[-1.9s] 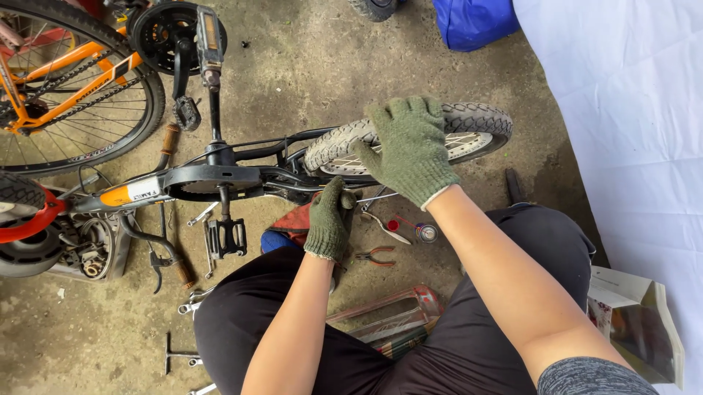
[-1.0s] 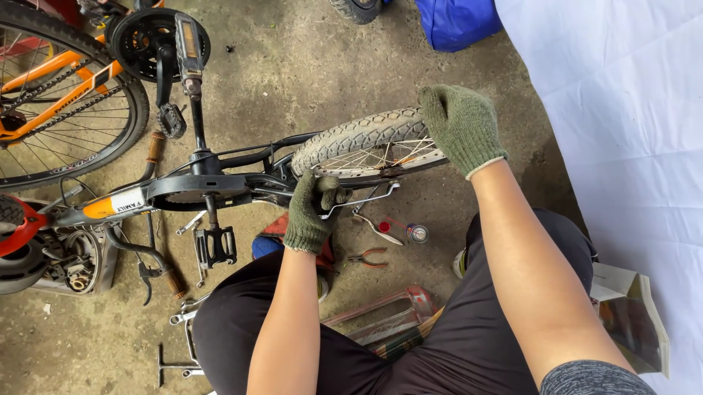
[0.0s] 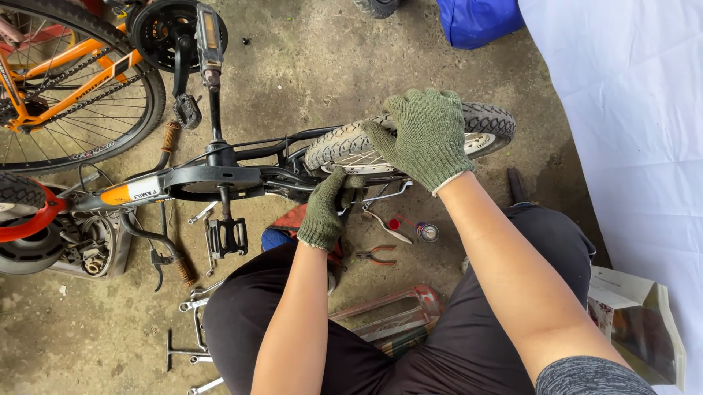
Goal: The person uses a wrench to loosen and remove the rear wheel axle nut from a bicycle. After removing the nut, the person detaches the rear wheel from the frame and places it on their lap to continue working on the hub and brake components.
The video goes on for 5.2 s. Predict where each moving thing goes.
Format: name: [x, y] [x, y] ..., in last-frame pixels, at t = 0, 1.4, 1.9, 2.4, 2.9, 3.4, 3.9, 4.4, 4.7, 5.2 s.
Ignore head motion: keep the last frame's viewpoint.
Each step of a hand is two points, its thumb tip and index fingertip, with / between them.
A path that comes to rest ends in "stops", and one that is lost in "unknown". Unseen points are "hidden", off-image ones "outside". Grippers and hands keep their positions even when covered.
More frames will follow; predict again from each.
small black bicycle with white-rimmed wheel: [297, 170] [299, 167] [296, 172] [296, 168] [301, 188] [301, 188] [301, 188] [301, 188] [282, 216] [276, 218]
silver offset ring wrench: [376, 197] [386, 212] [394, 197] [325, 168] [353, 153] [420, 141] [474, 147] [515, 105] [541, 101] [501, 84]
left hand: [341, 168]/[341, 175] [377, 219]/[380, 213] [379, 209]/[387, 190] [306, 191]/[305, 175] [334, 182]/[330, 163] [402, 174]/[404, 169] [444, 192]/[443, 173] [430, 193]/[433, 167] [379, 206]/[370, 156] [343, 148]/[331, 90]
right hand: [372, 125]/[389, 111] [411, 109]/[410, 83] [422, 162]/[417, 130] [401, 120]/[401, 101] [519, 164]/[527, 167] [447, 174]/[440, 136] [467, 124]/[459, 116] [500, 118]/[488, 94] [524, 113]/[521, 85] [493, 83]/[494, 63]

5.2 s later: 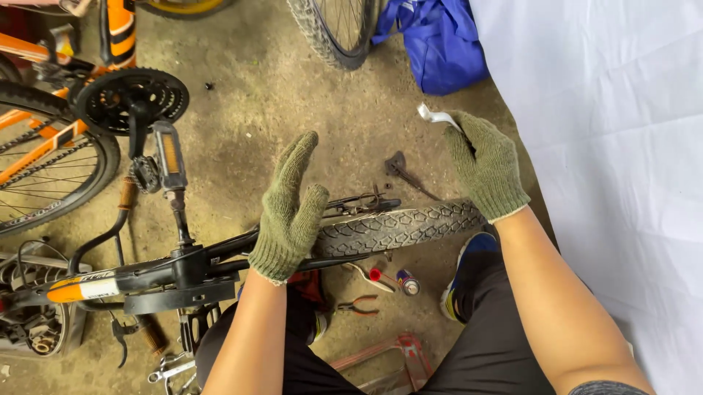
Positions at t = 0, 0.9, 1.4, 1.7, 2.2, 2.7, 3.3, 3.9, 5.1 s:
small black bicycle with white-rimmed wheel: [269, 250] [289, 194] [280, 180] [283, 176] [290, 147] [270, 132] [264, 155] [262, 169] [257, 178]
silver offset ring wrench: [457, 127] [444, 105] [445, 87] [447, 85] [425, 78] [366, 77] [367, 97] [369, 112] [365, 108]
left hand: [327, 186]/[315, 138] [338, 144]/[331, 106] [390, 188]/[390, 138] [391, 183]/[390, 139] [386, 134]/[373, 106] [348, 83]/[345, 77] [345, 113]/[346, 97] [346, 126]/[351, 113] [346, 161]/[345, 144]
right hand: [450, 128]/[450, 110] [432, 113]/[429, 96] [437, 91]/[437, 86] [440, 91]/[438, 85] [419, 84]/[413, 77] [378, 91]/[363, 85] [396, 104]/[381, 98] [402, 118]/[386, 108] [402, 192]/[406, 186]

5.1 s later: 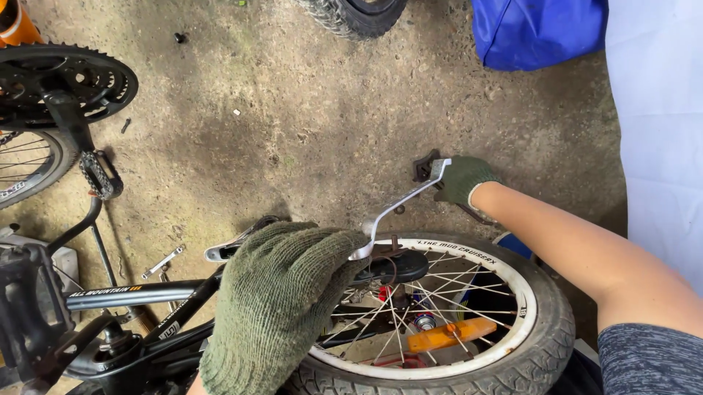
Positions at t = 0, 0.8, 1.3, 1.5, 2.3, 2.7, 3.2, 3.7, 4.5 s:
silver offset ring wrench: [402, 201] [387, 206] [375, 198] [379, 196] [384, 203] [388, 206] [389, 208] [391, 210] [396, 214]
rusty metal kickstand: [448, 191] [434, 183] [430, 204] [431, 212] [427, 217] [427, 219] [429, 219] [428, 211] [432, 239]
left hand: [363, 343]/[361, 318] [353, 262]/[357, 239] [338, 254]/[334, 229] [341, 256]/[338, 230] [346, 260]/[344, 234] [350, 261]/[347, 240] [354, 259]/[350, 240] [355, 261]/[350, 240] [363, 263]/[361, 242]
right hand: [436, 195]/[441, 179] [436, 190]/[435, 185] [440, 207]/[427, 196] [439, 216]/[422, 207] [434, 215]/[422, 210] [434, 216]/[421, 213] [435, 215]/[425, 213] [437, 207]/[428, 217] [435, 235]/[409, 235]

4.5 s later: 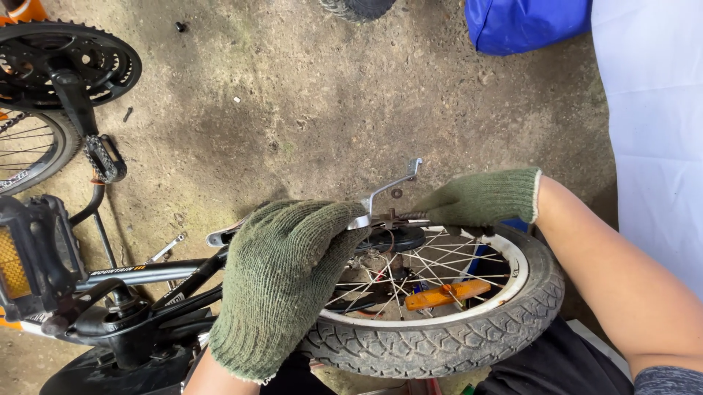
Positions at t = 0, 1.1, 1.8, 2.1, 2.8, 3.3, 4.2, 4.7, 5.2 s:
small black bicycle with white-rimmed wheel: [218, 296] [221, 297] [222, 295] [223, 294] [220, 295] [228, 286] stops
silver offset ring wrench: [390, 184] [369, 228] hidden hidden hidden hidden hidden hidden hidden
rusty metal kickstand: [431, 221] [431, 224] [435, 221] [437, 218] [452, 225] [447, 229] [457, 230] stops
left hand: [357, 233]/[356, 213] [367, 235]/[368, 224] [350, 229]/[376, 232] [349, 232]/[378, 230] [346, 229]/[371, 229] [357, 237]/[382, 234] [352, 236]/[384, 217] [350, 235]/[374, 225] [347, 228]/[373, 223]
right hand: [432, 215]/[407, 216] [455, 238]/[422, 220] [447, 239]/[421, 217] [456, 235]/[427, 207] [446, 173]/[441, 164] [430, 198]/[413, 184] [408, 228]/[386, 223] [409, 230]/[385, 217] [406, 230]/[383, 218]

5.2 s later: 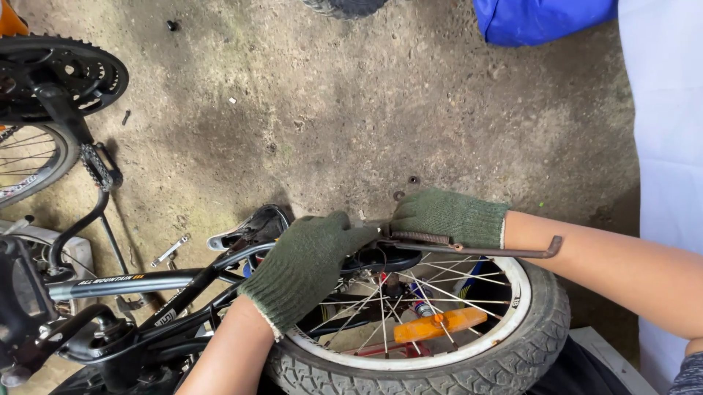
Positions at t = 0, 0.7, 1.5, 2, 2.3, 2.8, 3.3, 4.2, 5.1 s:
small black bicycle with white-rimmed wheel: [220, 302] [214, 298] [210, 302] [216, 302] [214, 298] [219, 296] [221, 293] [227, 303] [220, 334]
rusty metal kickstand: [461, 248] [462, 250] [445, 246] [442, 249] [443, 257] [447, 251] [443, 250] [445, 243] [452, 219]
small dark axle nut: [413, 179] [413, 179] [413, 179] [405, 180] [402, 181] [396, 181] hidden hidden [552, 287]
left hand: [342, 243]/[369, 238] [360, 234]/[371, 237] [363, 244]/[372, 250] [370, 248]/[375, 260] [381, 258]/[384, 258] [382, 252]/[381, 260] [381, 251]/[387, 261] [374, 245]/[395, 245] [386, 225]/[389, 214]
right hand: [408, 239]/[385, 226] [402, 235]/[386, 228] [434, 186]/[428, 184] [403, 212]/[388, 208] [407, 217]/[391, 215] [400, 197]/[398, 191] [422, 199]/[402, 192] [482, 235]/[483, 222] [512, 244]/[525, 230]

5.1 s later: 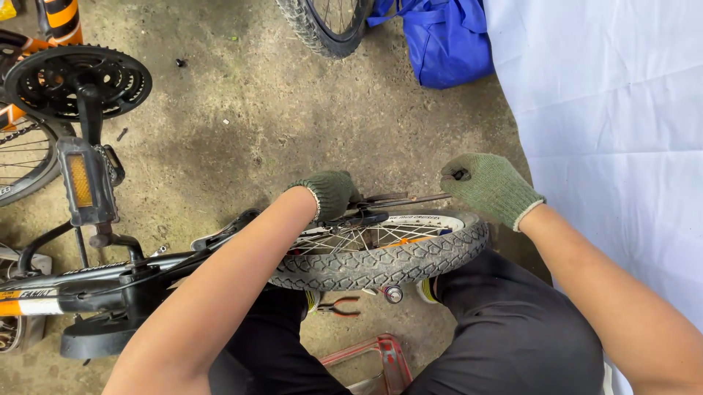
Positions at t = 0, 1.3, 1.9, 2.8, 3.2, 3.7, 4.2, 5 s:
rusty metal kickstand: [404, 201] [412, 207] [404, 204] [407, 216] [407, 212] [410, 211] [409, 205] [423, 206]
small dark axle nut: [457, 174] [428, 159] [381, 174] [419, 191] [429, 188] [425, 185] [420, 181] [418, 183]
left hand: [352, 206]/[355, 201] [341, 210]/[367, 211] [344, 207]/[369, 207] [350, 220]/[369, 220] [351, 211]/[363, 207] [352, 204]/[365, 209] [380, 169]/[382, 168] [410, 194]/[412, 190]
right hand: [440, 180]/[450, 176] [410, 170]/[415, 167] [378, 184]/[380, 177] [419, 198]/[422, 198] [424, 199]/[426, 196] [419, 198]/[419, 193] [418, 193]/[416, 188] [420, 186]/[420, 178]

